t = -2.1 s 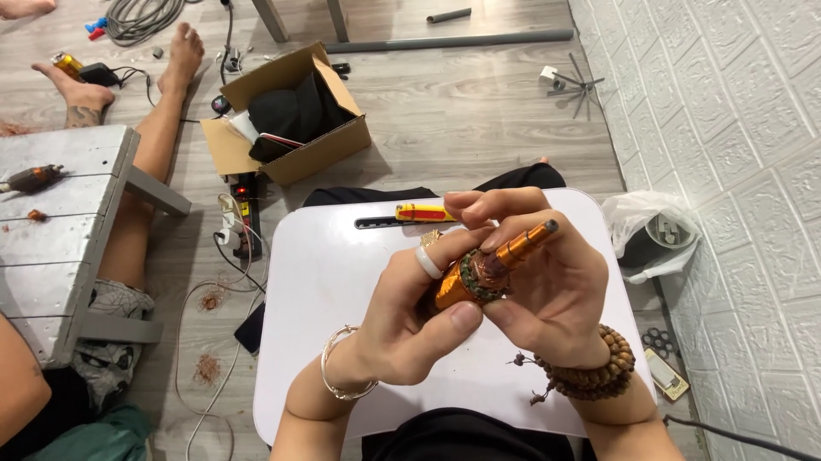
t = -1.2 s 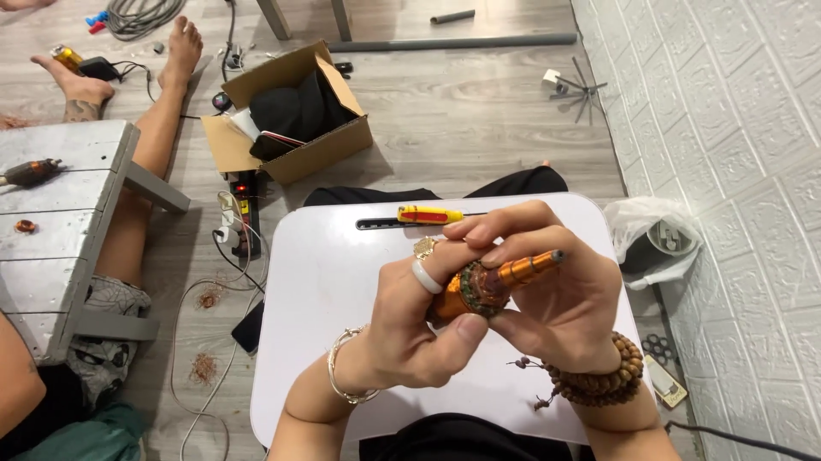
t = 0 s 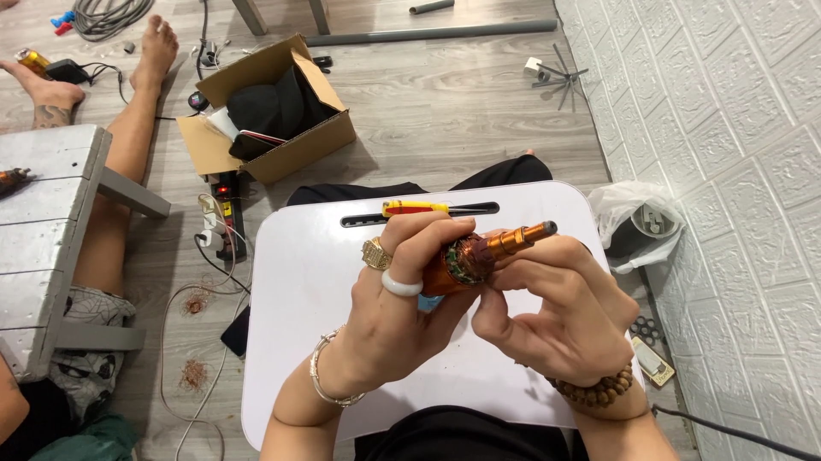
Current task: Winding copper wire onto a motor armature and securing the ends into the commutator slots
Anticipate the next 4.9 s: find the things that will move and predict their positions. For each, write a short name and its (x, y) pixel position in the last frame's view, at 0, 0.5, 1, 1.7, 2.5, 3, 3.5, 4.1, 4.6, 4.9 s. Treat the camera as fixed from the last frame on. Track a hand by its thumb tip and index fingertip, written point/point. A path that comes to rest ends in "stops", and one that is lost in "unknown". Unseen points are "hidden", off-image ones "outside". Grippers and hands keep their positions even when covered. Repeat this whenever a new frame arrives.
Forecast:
copper-wound motor armature: (471, 260) (460, 262) (460, 261) (463, 260) (462, 255) (469, 262) (464, 261) (461, 242) (470, 256) (467, 255)
left hand: (479, 276)/(461, 225) (490, 295)/(462, 229) (469, 304)/(471, 226) (453, 303)/(480, 229) (454, 294)/(478, 220) (468, 302)/(481, 225) (468, 303)/(475, 228) (468, 274)/(484, 211) (476, 298)/(492, 222) (472, 299)/(484, 220)
right hand: (485, 280)/(502, 269) (509, 274)/(528, 280) (521, 281)/(540, 299) (524, 288)/(546, 299) (531, 330)/(561, 294) (500, 314)/(519, 312) (505, 327)/(505, 302) (567, 342)/(576, 318) (516, 305)/(507, 299) (606, 349)/(577, 338)

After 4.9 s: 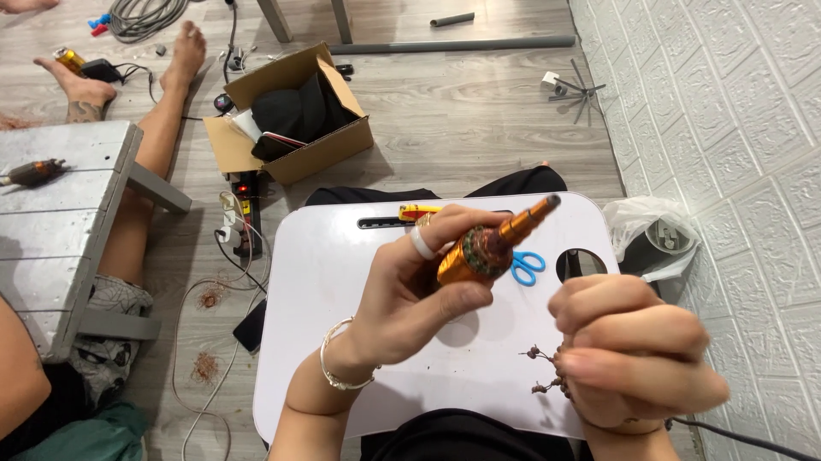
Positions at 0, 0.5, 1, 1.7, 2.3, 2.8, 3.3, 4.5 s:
copper-wound motor armature: (484, 252) (490, 257) (478, 263) (475, 273) (474, 275) (475, 277) (474, 280) (477, 285)
left hand: (488, 293)/(501, 220) (494, 299)/(510, 224) (496, 308)/(483, 221) (499, 316)/(481, 228) (497, 320)/(480, 232) (497, 320)/(478, 234) (495, 322)/(473, 235) (499, 328)/(475, 240)
right hand: (615, 348)/(587, 338) (525, 311)/(536, 316) (531, 277)/(529, 286) (518, 287)/(525, 298) (520, 291)/(525, 300) (516, 297)/(514, 299) (507, 307)/(510, 299) (503, 322)/(524, 297)

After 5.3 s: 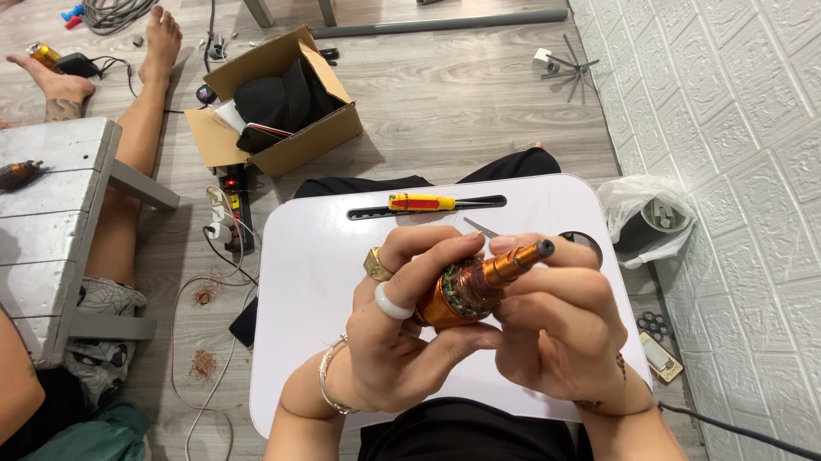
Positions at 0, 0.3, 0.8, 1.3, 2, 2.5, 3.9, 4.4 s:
copper-wound motor armature: (470, 287) (465, 285) (463, 278) (489, 259) (480, 258) (467, 259) stops
left hand: (489, 331)/(467, 241) (491, 332)/(467, 238) (489, 324)/(465, 235) (502, 293)/(504, 221) (479, 296)/(504, 223) (466, 297)/(489, 223) (471, 307)/(493, 231) (462, 296)/(490, 228)
right hand: (507, 324)/(516, 303) (506, 312)/(522, 306) (513, 292)/(525, 287) (587, 293)/(588, 294) (537, 312)/(547, 305) (538, 308)/(549, 301) (505, 292)/(524, 279) (532, 290)/(530, 282)

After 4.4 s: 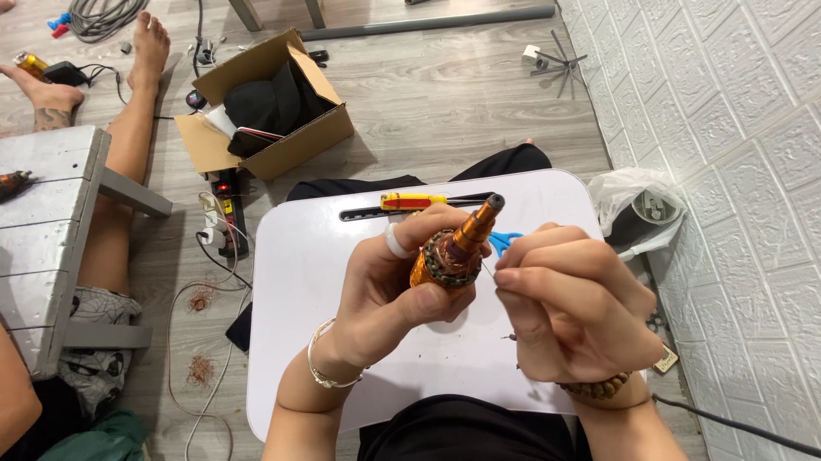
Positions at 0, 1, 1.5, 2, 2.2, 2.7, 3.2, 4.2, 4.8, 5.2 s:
copper-wound motor armature: (450, 259) (450, 243) (452, 243) (438, 247) (431, 250) (442, 252) (443, 253) (447, 252) (455, 264) (456, 266)
left hand: (442, 291)/(469, 224) (449, 281)/(411, 260) (441, 280)/(425, 270) (421, 269)/(404, 261) (410, 269)/(403, 234) (431, 278)/(419, 236) (438, 281)/(417, 242) (444, 284)/(425, 233) (453, 299)/(432, 249) (450, 295)/(431, 252)
right hand: (512, 284)/(510, 276) (492, 282)/(489, 270) (482, 287)/(477, 274) (523, 303)/(509, 292) (527, 299)/(516, 292) (512, 303)/(499, 294) (497, 304)/(489, 291) (474, 314)/(507, 311) (485, 295)/(497, 314) (487, 301)/(499, 311)

